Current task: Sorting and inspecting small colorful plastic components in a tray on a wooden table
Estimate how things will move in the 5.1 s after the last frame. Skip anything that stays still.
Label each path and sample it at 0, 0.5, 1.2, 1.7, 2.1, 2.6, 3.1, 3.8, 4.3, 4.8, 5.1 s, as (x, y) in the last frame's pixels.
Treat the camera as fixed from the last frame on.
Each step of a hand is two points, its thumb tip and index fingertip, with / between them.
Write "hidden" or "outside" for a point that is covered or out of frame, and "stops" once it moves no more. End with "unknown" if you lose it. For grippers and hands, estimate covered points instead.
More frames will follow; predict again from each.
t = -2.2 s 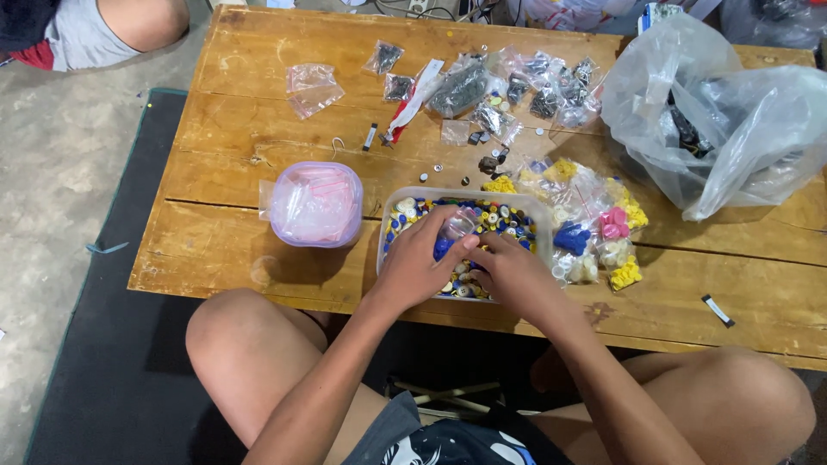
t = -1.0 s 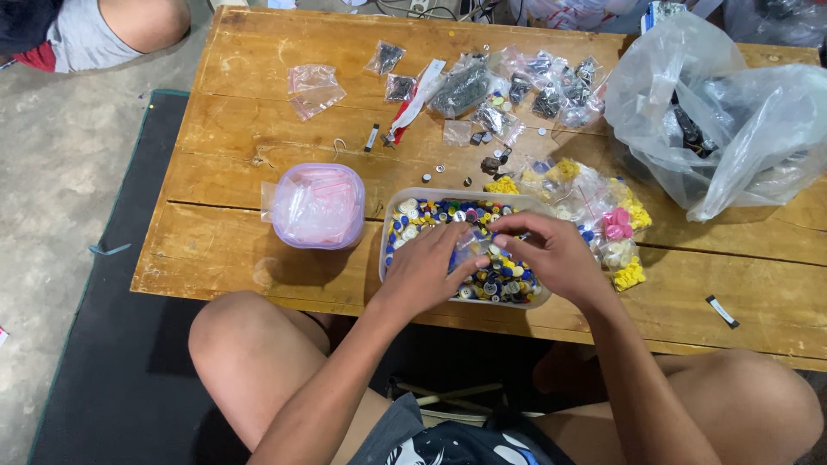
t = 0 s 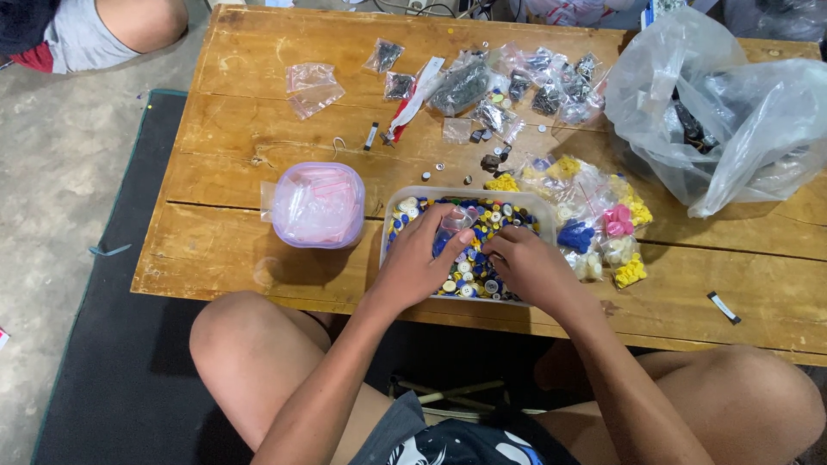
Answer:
small clear zip bag of blue buttons: (451, 231) (455, 234) (465, 249) (440, 223) (440, 225) (469, 253) (464, 248) (446, 224) (460, 235) (464, 242) (466, 244)
left hand: (468, 231)/(461, 214) (473, 236)/(466, 217) (480, 253)/(475, 233) (455, 214)/(448, 212) (459, 217)/(452, 213) (492, 267)/(476, 244) (481, 253)/(476, 240) (459, 217)/(458, 211) (471, 238)/(474, 223) (474, 247)/(474, 234) (480, 254)/(473, 232)
right hand: (493, 259)/(490, 255) (489, 258)/(486, 251) (501, 231)/(491, 222) (488, 242)/(476, 233) (478, 250)/(472, 245) (491, 237)/(481, 229) (512, 223)/(500, 215) (488, 246)/(474, 238) (500, 231)/(493, 221) (501, 232)/(489, 218) (485, 262)/(485, 254)

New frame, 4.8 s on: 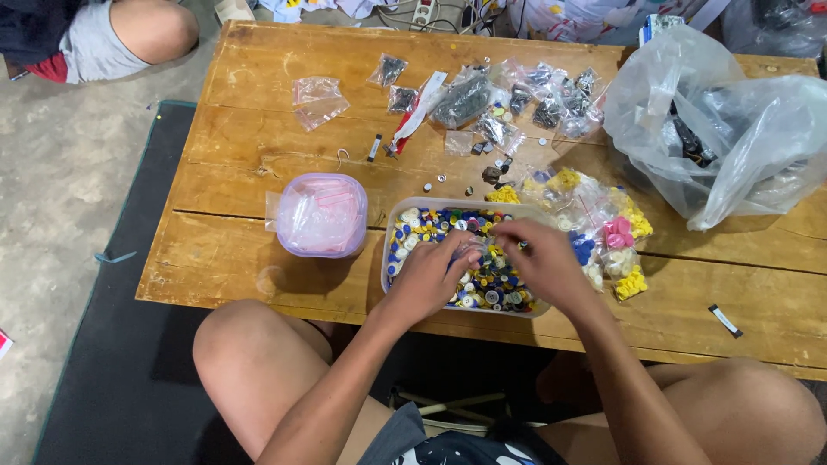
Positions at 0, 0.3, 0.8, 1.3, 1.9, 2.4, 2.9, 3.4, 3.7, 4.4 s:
left hand: (475, 257)/(475, 245) (480, 264)/(474, 242) (475, 252)/(471, 241) (473, 254)/(469, 239) (475, 260)/(471, 239) (468, 255)/(463, 233) (466, 259)/(467, 242) (467, 256)/(469, 243) (473, 252)/(462, 230) (472, 245)/(469, 231)
right hand: (502, 243)/(490, 229) (486, 272)/(486, 264) (498, 248)/(483, 231) (501, 236)/(495, 225) (503, 239)/(495, 228) (490, 261)/(486, 254) (494, 240)/(485, 236) (503, 232)/(493, 227) (503, 249)/(492, 239) (489, 266)/(493, 261)

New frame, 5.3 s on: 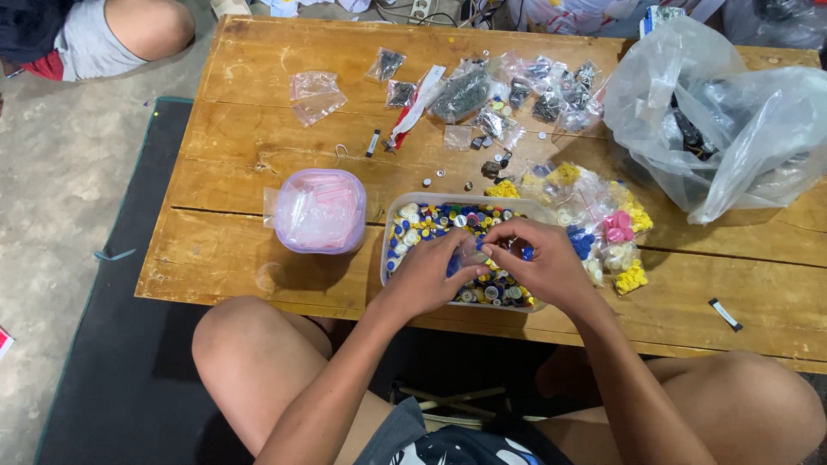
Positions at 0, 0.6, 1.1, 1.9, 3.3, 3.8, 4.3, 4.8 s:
small clear zip bag of blue buttons: (465, 254) (470, 250) (474, 258) (473, 255) (452, 239) (445, 232) (449, 235) (466, 254)
left hand: (481, 269)/(475, 246) (482, 272)/(486, 218) (484, 274)/(492, 257) (468, 273)/(485, 268) (479, 240)/(470, 221) (468, 229)/(462, 209) (471, 234)/(466, 216) (485, 265)/(476, 229)

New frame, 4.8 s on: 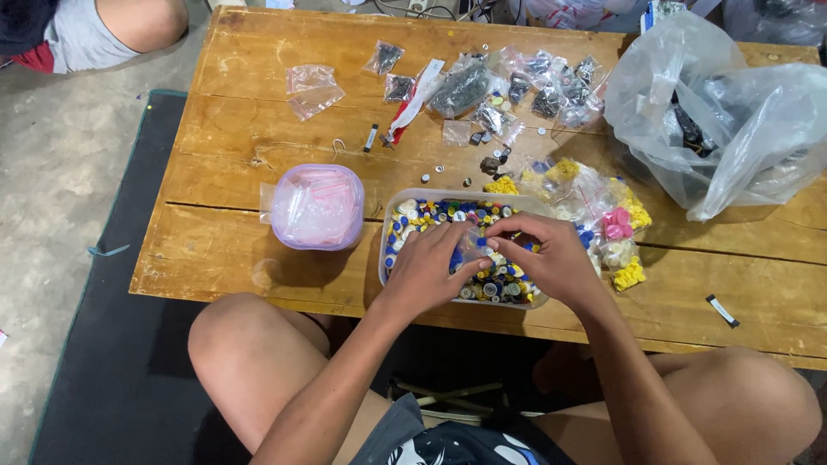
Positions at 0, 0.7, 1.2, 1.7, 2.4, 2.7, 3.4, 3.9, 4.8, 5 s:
small clear zip bag of blue buttons: (465, 251) (452, 240) (460, 245) (467, 251) (447, 234) (445, 233) (467, 249) (466, 245) (474, 257) (470, 253)
left hand: (485, 262)/(476, 225) (469, 237)/(464, 227) (473, 249)/(466, 235) (477, 265)/(474, 241) (465, 231)/(460, 228) (465, 231)/(459, 226) (479, 259)/(472, 232) (465, 267)/(480, 218) (484, 269)/(493, 247) (474, 263)/(487, 249)
right hand: (491, 243)/(486, 232) (486, 258)/(480, 249) (499, 229)/(497, 223) (494, 238)/(487, 232) (486, 242)/(476, 232) (479, 246)/(477, 238) (494, 239)/(482, 232) (488, 243)/(474, 232) (493, 252)/(477, 248) (492, 253)/(476, 246)

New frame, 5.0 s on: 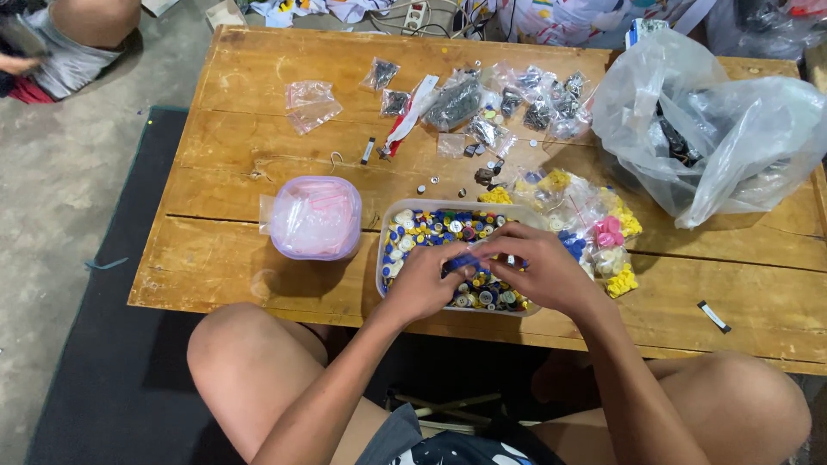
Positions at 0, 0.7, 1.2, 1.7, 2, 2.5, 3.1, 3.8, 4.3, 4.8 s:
small clear zip bag of blue buttons: (465, 261) (467, 259) (467, 264) (474, 259) (472, 259) (465, 259) (458, 250) (449, 245) (453, 252) (464, 259)
left hand: (469, 270)/(482, 256) (476, 274)/(479, 258) (477, 276)/(478, 261) (482, 280)/(482, 254) (475, 272)/(489, 254) (477, 270)/(482, 257) (482, 260)/(468, 225) (470, 246)/(459, 226) (469, 250)/(462, 227) (479, 272)/(471, 236)
right hand: (487, 261)/(471, 253) (488, 264)/(477, 258) (486, 264)/(475, 260) (497, 255)/(489, 250) (493, 260)/(485, 257) (490, 260)/(480, 261) (494, 239)/(482, 233) (486, 262)/(484, 250) (484, 259)/(481, 253) (491, 248)/(481, 243)

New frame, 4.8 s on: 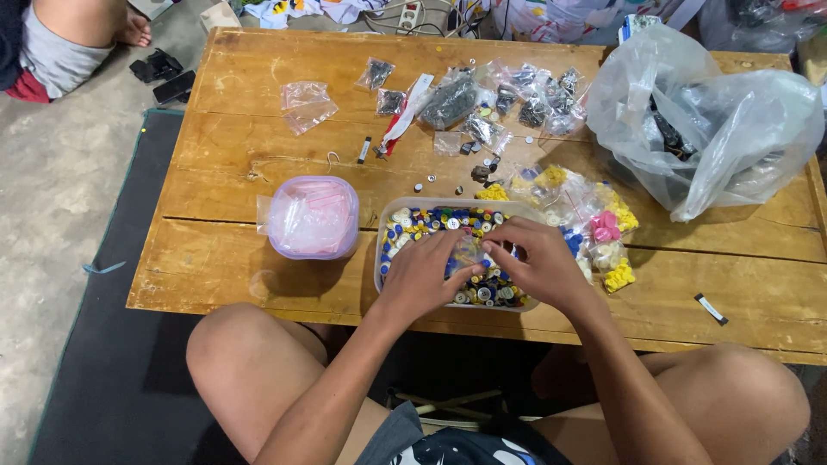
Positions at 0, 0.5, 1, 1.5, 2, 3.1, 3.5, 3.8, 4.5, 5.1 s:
left hand: (477, 268)/(468, 233) (470, 252)/(461, 235) (470, 255)/(462, 237) (469, 255)/(461, 238) (472, 270)/(464, 238) (479, 275)/(482, 251) (478, 273)/(481, 243) (477, 259)/(460, 242) (479, 259)/(457, 246) (481, 272)/(468, 245)
right hand: (488, 244)/(478, 239) (489, 266)/(486, 260) (482, 268)/(486, 265) (490, 250)/(483, 251) (486, 247)/(479, 244) (491, 253)/(479, 252) (484, 257)/(471, 254) (498, 240)/(485, 233) (501, 270)/(491, 268) (494, 248)/(482, 233)

